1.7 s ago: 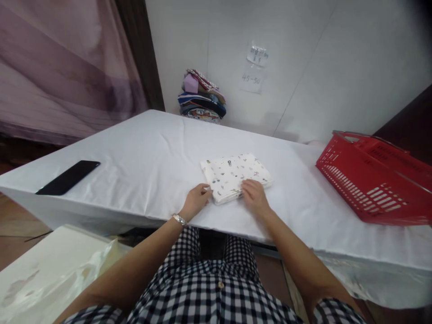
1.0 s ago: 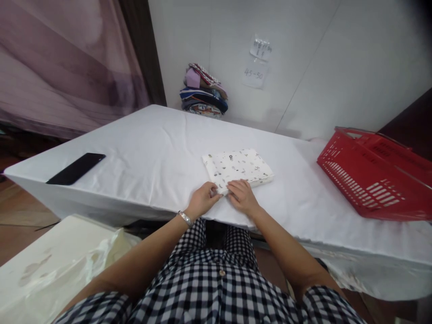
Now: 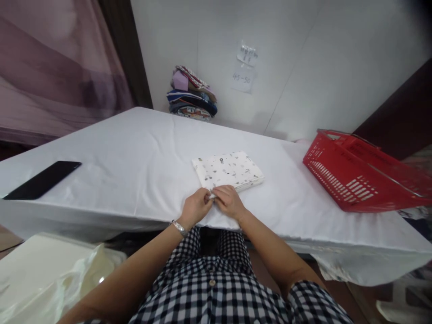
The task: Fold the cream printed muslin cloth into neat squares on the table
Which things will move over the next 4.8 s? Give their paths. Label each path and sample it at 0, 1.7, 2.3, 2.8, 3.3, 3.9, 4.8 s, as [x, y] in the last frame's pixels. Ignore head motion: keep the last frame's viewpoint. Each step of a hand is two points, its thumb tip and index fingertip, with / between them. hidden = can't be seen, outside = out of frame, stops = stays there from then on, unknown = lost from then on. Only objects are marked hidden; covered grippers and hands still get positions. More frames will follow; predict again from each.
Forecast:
left hand: [210, 200]/[209, 197] [225, 185]/[222, 191] [230, 190]/[228, 188] [232, 194]/[239, 185] stops
right hand: [216, 198]/[210, 193] [249, 178]/[247, 181] [252, 183]/[248, 181] [257, 180]/[253, 179] [260, 173]/[262, 177] [265, 171]/[266, 175] unknown

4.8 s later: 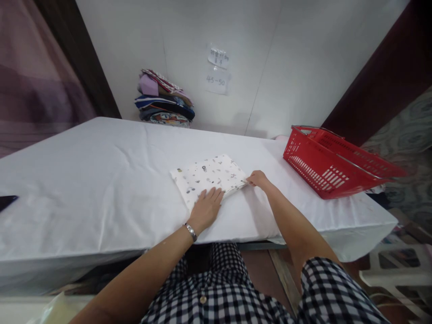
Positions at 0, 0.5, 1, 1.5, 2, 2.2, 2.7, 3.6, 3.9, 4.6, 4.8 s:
cream printed muslin cloth: [209, 179] [209, 179] [209, 179] [207, 181] [210, 181] [210, 183] [210, 189] [207, 194] [209, 191] [203, 185] [200, 189]
left hand: [218, 204]/[225, 192] [218, 204]/[224, 193] [219, 204]/[224, 193] [221, 207]/[224, 194] [195, 210]/[199, 202] [181, 185]/[177, 178] [183, 184]/[178, 180] [203, 190]/[201, 178] [203, 190]/[201, 178] [176, 188]/[175, 182] [174, 194]/[171, 188]

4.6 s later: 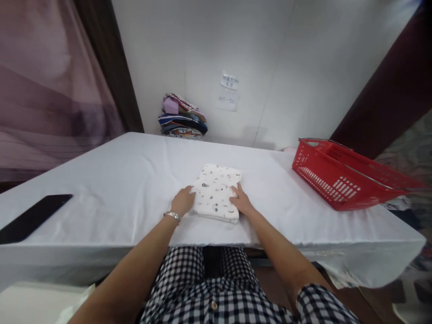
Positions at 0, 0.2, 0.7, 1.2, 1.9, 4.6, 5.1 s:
left hand: [194, 193]/[192, 188] [192, 198]/[189, 193] [200, 185]/[194, 185] [206, 185]/[202, 178] stops
right hand: [232, 200]/[231, 188] [233, 200]/[233, 190] [233, 204]/[235, 190] [237, 184]/[237, 181] [232, 175]/[234, 175] unknown

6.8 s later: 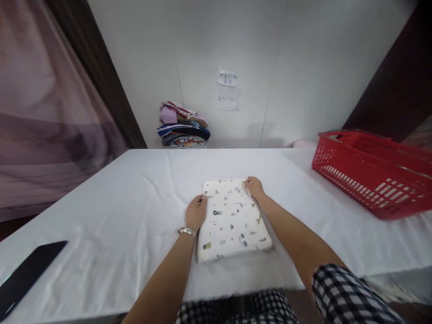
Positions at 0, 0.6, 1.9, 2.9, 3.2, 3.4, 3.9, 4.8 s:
cream printed muslin cloth: [230, 217] [232, 217] [224, 212] [224, 213] [221, 211] stops
left hand: [205, 197]/[205, 196] [207, 198]/[205, 196] [199, 196]/[194, 194] stops
right hand: [246, 182]/[246, 184] [246, 182]/[246, 184] [242, 183]/[240, 185] [242, 190]/[243, 192] [240, 191]/[241, 193] [242, 192]/[242, 193] [247, 205]/[251, 209] [248, 209]/[249, 213]

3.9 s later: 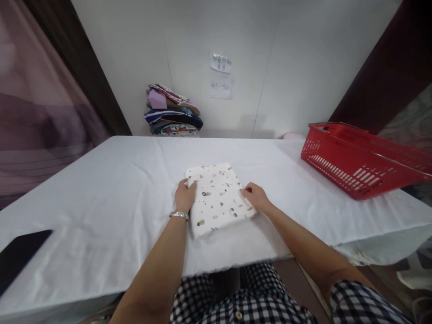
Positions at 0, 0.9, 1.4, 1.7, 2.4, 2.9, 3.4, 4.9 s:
left hand: [195, 182]/[188, 180] [195, 182]/[188, 180] [194, 181]/[186, 179] [187, 180]/[182, 176] [190, 173]/[187, 167] [191, 174]/[189, 173] [189, 172]/[188, 175] [211, 186]/[212, 176]
right hand: [242, 190]/[246, 194] [244, 194]/[244, 198] [241, 183]/[241, 186] [228, 168]/[229, 169] [228, 166]/[227, 169] [228, 167]/[229, 168] [228, 162]/[229, 167] [203, 182]/[205, 173]

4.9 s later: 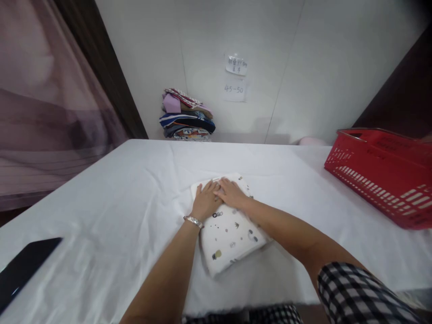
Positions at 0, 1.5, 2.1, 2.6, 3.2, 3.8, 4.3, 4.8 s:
cream printed muslin cloth: [229, 221] [229, 209] [229, 209] [230, 212] [250, 210] [242, 205] stops
left hand: [222, 198]/[224, 186] [248, 241]/[241, 222] [238, 235]/[238, 226] [211, 220]/[203, 209] [221, 219]/[219, 209] [208, 220]/[208, 216] [217, 216]/[218, 208] [214, 204]/[209, 204]
right hand: [214, 193]/[216, 182] [242, 208]/[244, 194] [243, 235]/[239, 220] [246, 255]/[236, 232] [287, 221]/[283, 208] [277, 210]/[271, 199] [266, 224]/[264, 210] [276, 215]/[274, 204]

